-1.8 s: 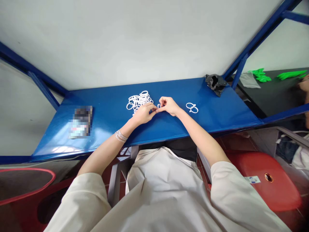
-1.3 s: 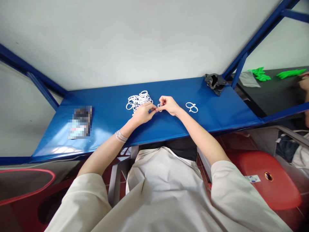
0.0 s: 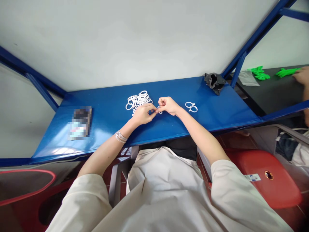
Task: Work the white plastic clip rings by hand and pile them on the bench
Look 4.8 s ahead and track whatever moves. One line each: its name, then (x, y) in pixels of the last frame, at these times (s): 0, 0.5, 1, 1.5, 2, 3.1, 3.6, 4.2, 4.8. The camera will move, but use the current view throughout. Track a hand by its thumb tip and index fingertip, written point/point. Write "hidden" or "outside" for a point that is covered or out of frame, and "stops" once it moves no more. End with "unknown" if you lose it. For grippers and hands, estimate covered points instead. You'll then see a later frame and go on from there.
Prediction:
white plastic clip ring: (160, 110) (160, 110) (160, 110) (160, 110) (157, 109) (153, 106) (153, 106) (153, 108) (154, 114)
left hand: (156, 111)/(157, 112) (156, 110)/(156, 111) (155, 111)/(156, 111) (155, 112)/(155, 112) (154, 110)/(154, 110) (151, 104)/(151, 102) (150, 105)/(151, 103) (150, 108)/(151, 106) (153, 110)/(151, 115)
right hand: (153, 114)/(162, 105) (153, 113)/(163, 104) (153, 113)/(162, 105) (153, 113)/(162, 105) (152, 110)/(161, 104) (151, 105)/(153, 106) (151, 106)/(154, 106) (150, 108)/(153, 109) (148, 116)/(159, 114)

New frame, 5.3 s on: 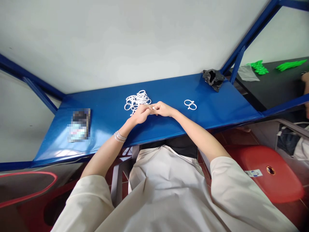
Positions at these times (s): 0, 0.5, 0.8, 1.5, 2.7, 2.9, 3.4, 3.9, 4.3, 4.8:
white plastic clip ring: (153, 109) (151, 104) (150, 102) (151, 104) (151, 104) hidden hidden hidden hidden hidden
left hand: (152, 110)/(148, 115) (149, 103)/(146, 110) (150, 101)/(150, 107) (151, 101)/(149, 106) (152, 101)/(153, 103) (151, 100)/(153, 105) (147, 100)/(142, 109) (150, 104)/(141, 111) (148, 103)/(143, 109) (150, 103)/(149, 104)
right hand: (148, 113)/(157, 115) (147, 104)/(149, 106) (150, 102)/(148, 103) (149, 100)/(151, 103) (145, 108)/(158, 110) (145, 104)/(158, 109) (145, 106)/(159, 110) stops

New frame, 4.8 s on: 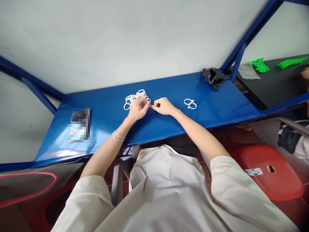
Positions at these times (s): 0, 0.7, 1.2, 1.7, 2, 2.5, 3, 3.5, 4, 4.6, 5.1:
pair of white plastic clip rings: (190, 104) (189, 105) (189, 106) (188, 111) (168, 107) (150, 103) hidden hidden hidden hidden hidden
left hand: (149, 102)/(148, 104) (151, 106)/(150, 105) (150, 106)/(150, 104) (151, 104)/(151, 104) (158, 111)/(156, 102) (153, 109)/(152, 98) (146, 103)/(143, 94) (148, 108)/(154, 103) (151, 106)/(150, 102) (147, 101)/(145, 101) (153, 105)/(145, 107)
right hand: (147, 106)/(159, 109) (186, 107)/(186, 100) (187, 105)/(185, 104) (184, 103)/(191, 110) (160, 99)/(169, 106) (151, 102)/(151, 103) (150, 96)/(145, 93) (153, 93)/(146, 89) (151, 90)/(147, 88) (149, 100)/(143, 99) (144, 97)/(143, 96)

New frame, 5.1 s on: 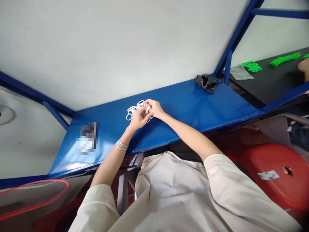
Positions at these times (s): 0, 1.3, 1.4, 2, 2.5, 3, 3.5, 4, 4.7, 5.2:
left hand: (152, 113)/(145, 116) (145, 108)/(144, 107) (146, 108)/(144, 107) (140, 106)/(139, 108) (142, 106)/(142, 106) (142, 106)/(142, 104) (143, 106)/(142, 104) (140, 105)/(141, 105) (137, 106)/(135, 116) (138, 107)/(133, 116)
right hand: (144, 107)/(143, 106) (143, 107)/(141, 108) (143, 108)/(141, 109) (144, 114)/(138, 106) (143, 113)/(139, 108) (143, 113)/(139, 105) (142, 112)/(139, 104) (140, 111)/(141, 106) (140, 112)/(142, 108) (158, 100)/(156, 100)

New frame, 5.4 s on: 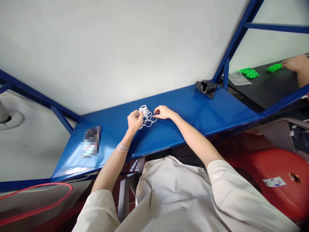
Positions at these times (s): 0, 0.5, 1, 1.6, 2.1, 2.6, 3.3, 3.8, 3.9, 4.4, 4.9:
white plastic clip ring: (154, 119) (152, 113) (149, 113) (148, 114) (147, 112) (146, 111) hidden hidden hidden hidden hidden
left hand: (142, 112)/(140, 117) (144, 114)/(142, 110) (148, 112)/(147, 113) (149, 112)/(147, 118) (147, 111)/(147, 114) (147, 112)/(145, 110) (138, 107)/(138, 116) unknown
right hand: (153, 117)/(154, 115) (151, 111)/(151, 110) (148, 113)/(147, 113) (143, 101)/(155, 111) (147, 107)/(149, 110) (146, 112)/(143, 110) stops

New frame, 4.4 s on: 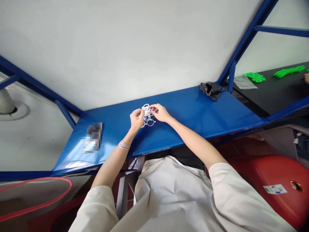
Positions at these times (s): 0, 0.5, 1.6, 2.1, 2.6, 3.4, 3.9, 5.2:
pile of white plastic clip rings: (146, 115) (146, 115) (146, 115) (146, 115) (146, 115) (148, 113) (181, 114) (185, 113)
left hand: (145, 109)/(141, 118) (146, 110)/(143, 117) (146, 110)/(144, 116) (147, 110)/(146, 112) (147, 112)/(145, 109) (152, 125)/(148, 107) (185, 125)/(183, 106) (158, 115)/(155, 108)
right hand: (151, 112)/(147, 108) (151, 112)/(147, 109) (151, 112)/(147, 109) (151, 112)/(147, 109) (154, 109)/(151, 107) (147, 123)/(145, 106) (179, 122)/(178, 105) (187, 105)/(187, 106)

